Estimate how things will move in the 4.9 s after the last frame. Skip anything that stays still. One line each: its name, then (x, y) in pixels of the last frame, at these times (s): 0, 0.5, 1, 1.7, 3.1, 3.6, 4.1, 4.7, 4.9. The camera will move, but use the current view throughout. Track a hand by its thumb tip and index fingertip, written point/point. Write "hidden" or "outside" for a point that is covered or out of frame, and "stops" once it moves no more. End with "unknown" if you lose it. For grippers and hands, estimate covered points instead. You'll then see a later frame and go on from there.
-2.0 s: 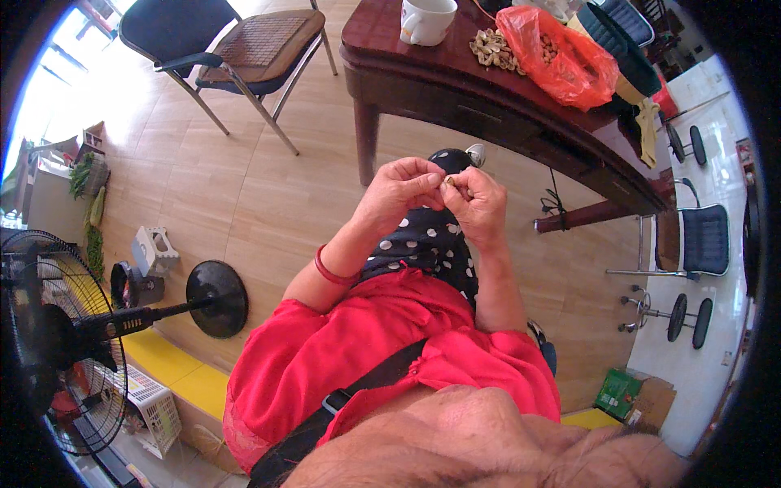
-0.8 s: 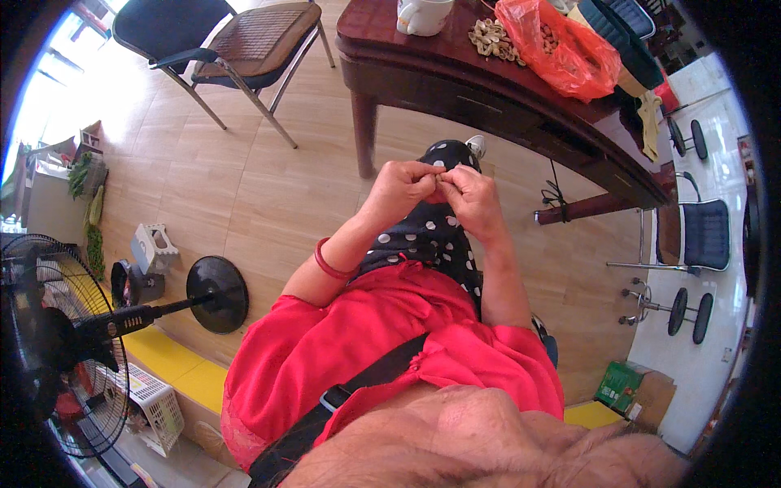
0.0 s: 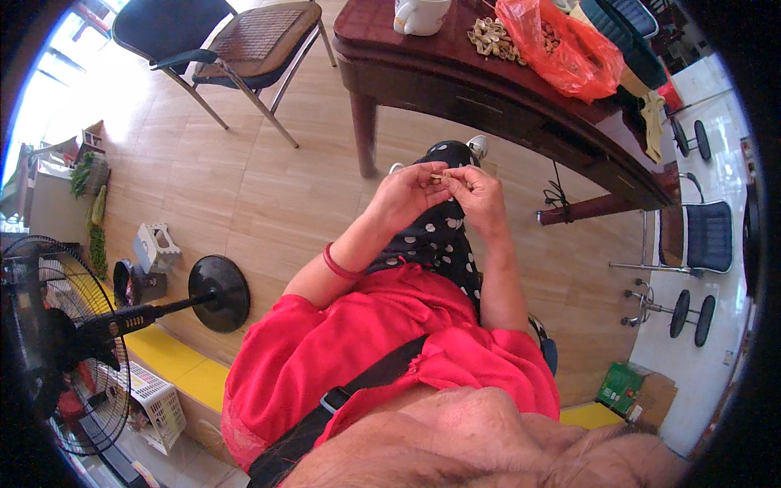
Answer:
peanut: hidden hidden hidden hidden hidden hidden (443, 160) (434, 175) (443, 178)
left hand: (427, 169)/(445, 166) (431, 177)/(446, 167) (407, 154)/(416, 152) outside (572, 321)/(634, 268) (460, 182)/(470, 166) (406, 164)/(405, 158) (422, 170)/(423, 162) (426, 164)/(426, 161)
right hand: (447, 179)/(448, 174) (442, 177)/(448, 175) (511, 59)/(517, 64) (524, 51)/(520, 53) (526, 53)/(525, 55) (531, 54)/(527, 57) (453, 140)/(438, 130) (455, 141)/(420, 137) (455, 149)/(430, 146)

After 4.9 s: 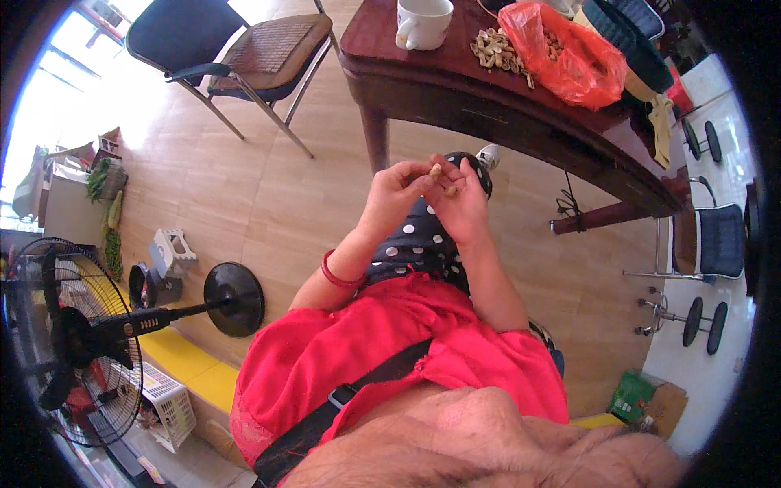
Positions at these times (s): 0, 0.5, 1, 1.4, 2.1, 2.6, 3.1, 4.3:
peanut: (436, 171) (443, 173) (448, 182) (444, 183) (443, 182) (437, 181) (434, 189) hidden
left hand: (433, 178)/(433, 175) (434, 180)/(441, 180) (440, 186)/(445, 177) (437, 186)/(444, 174) (434, 180)/(440, 179) (426, 174)/(438, 168) (427, 173)/(438, 172) (415, 166)/(426, 159)
right hand: (462, 162)/(437, 159) (442, 177)/(442, 173) (445, 185)/(449, 189) (447, 186)/(447, 182) (445, 185)/(439, 182) (447, 186)/(443, 178) (444, 199)/(437, 186) (486, 72)/(487, 63)

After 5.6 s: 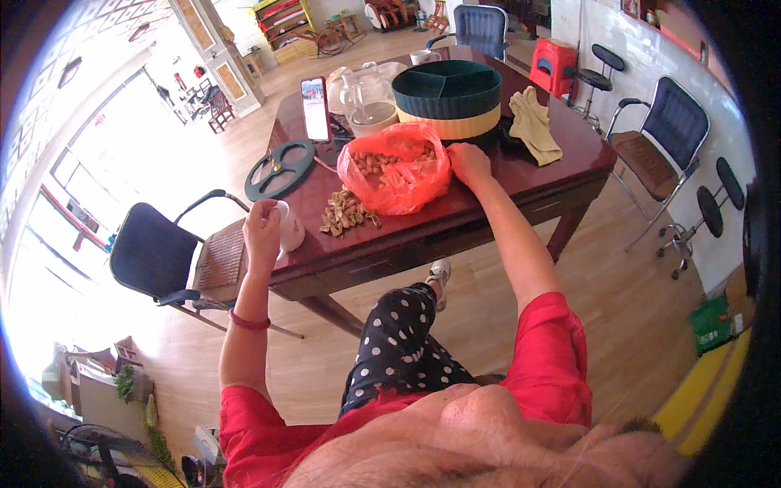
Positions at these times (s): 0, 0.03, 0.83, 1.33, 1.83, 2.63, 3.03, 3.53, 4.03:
peanut: hidden hidden hidden (414, 303) (386, 327) (383, 333) (384, 337) (387, 342) (392, 346)
left hand: (275, 210)/(276, 203) (274, 210)/(275, 203) (359, 288)/(360, 283) (393, 329)/(389, 326) (387, 335)/(380, 331) (373, 337)/(382, 339) (375, 337)/(380, 338) (378, 342)/(381, 343) (383, 346)/(388, 345)
right hand: (451, 151)/(451, 153) (453, 151)/(452, 152) (479, 133)/(471, 138) (439, 272)/(406, 277) (405, 293)/(373, 302) (387, 333)/(384, 327) (385, 340)/(387, 334) (386, 347)/(389, 345) (393, 349)/(397, 347)

